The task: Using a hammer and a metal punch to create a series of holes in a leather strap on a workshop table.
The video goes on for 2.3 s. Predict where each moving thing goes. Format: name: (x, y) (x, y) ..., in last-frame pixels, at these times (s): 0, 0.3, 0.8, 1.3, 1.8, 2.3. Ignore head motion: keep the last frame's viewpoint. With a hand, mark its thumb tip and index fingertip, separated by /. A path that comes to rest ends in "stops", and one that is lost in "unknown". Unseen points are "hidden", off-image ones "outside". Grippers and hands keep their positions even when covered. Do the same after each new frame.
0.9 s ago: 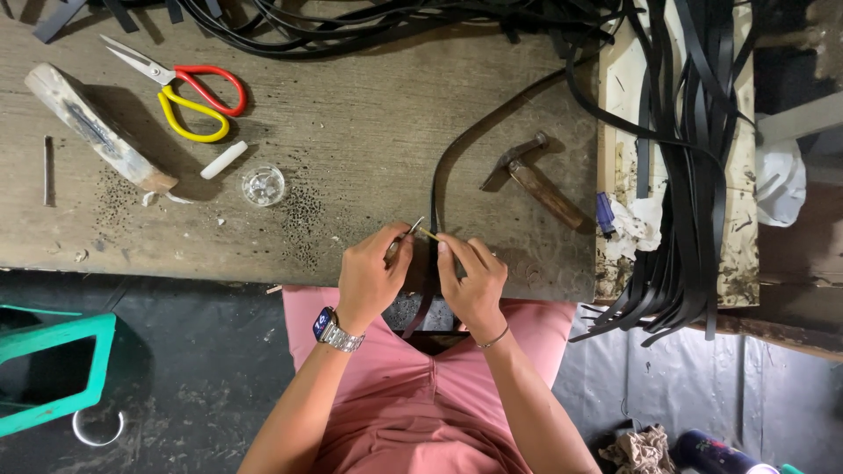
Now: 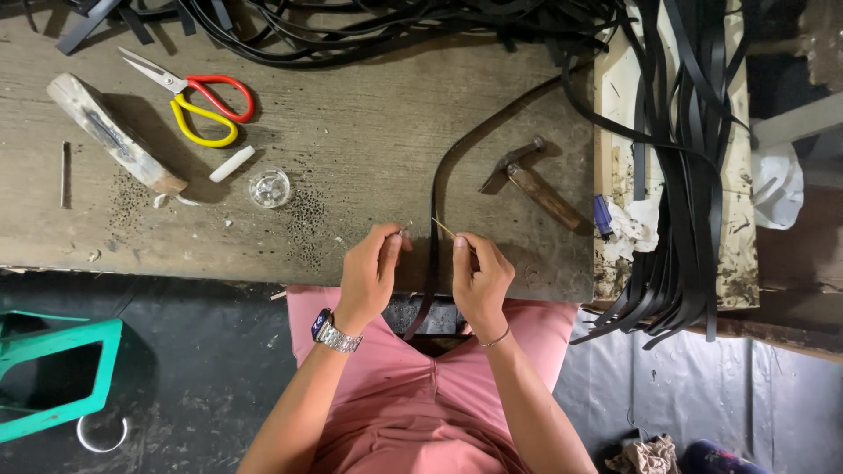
small metal hole punch: (403, 232) hidden hidden hidden (382, 245) (329, 257)
thin yellowish stick: (445, 229) (444, 228) (442, 228) (457, 216) (425, 226) (424, 253)
left hand: (395, 237)/(407, 235) (401, 246)/(411, 256) (398, 253)/(410, 263) (406, 258)/(412, 263) (393, 248)/(392, 247) (294, 266)/(300, 261)
right hand: (462, 237)/(456, 235) (461, 238)/(457, 235) (461, 237)/(455, 235) (469, 227)/(470, 221) (444, 239)/(445, 224) (337, 287)/(342, 269)

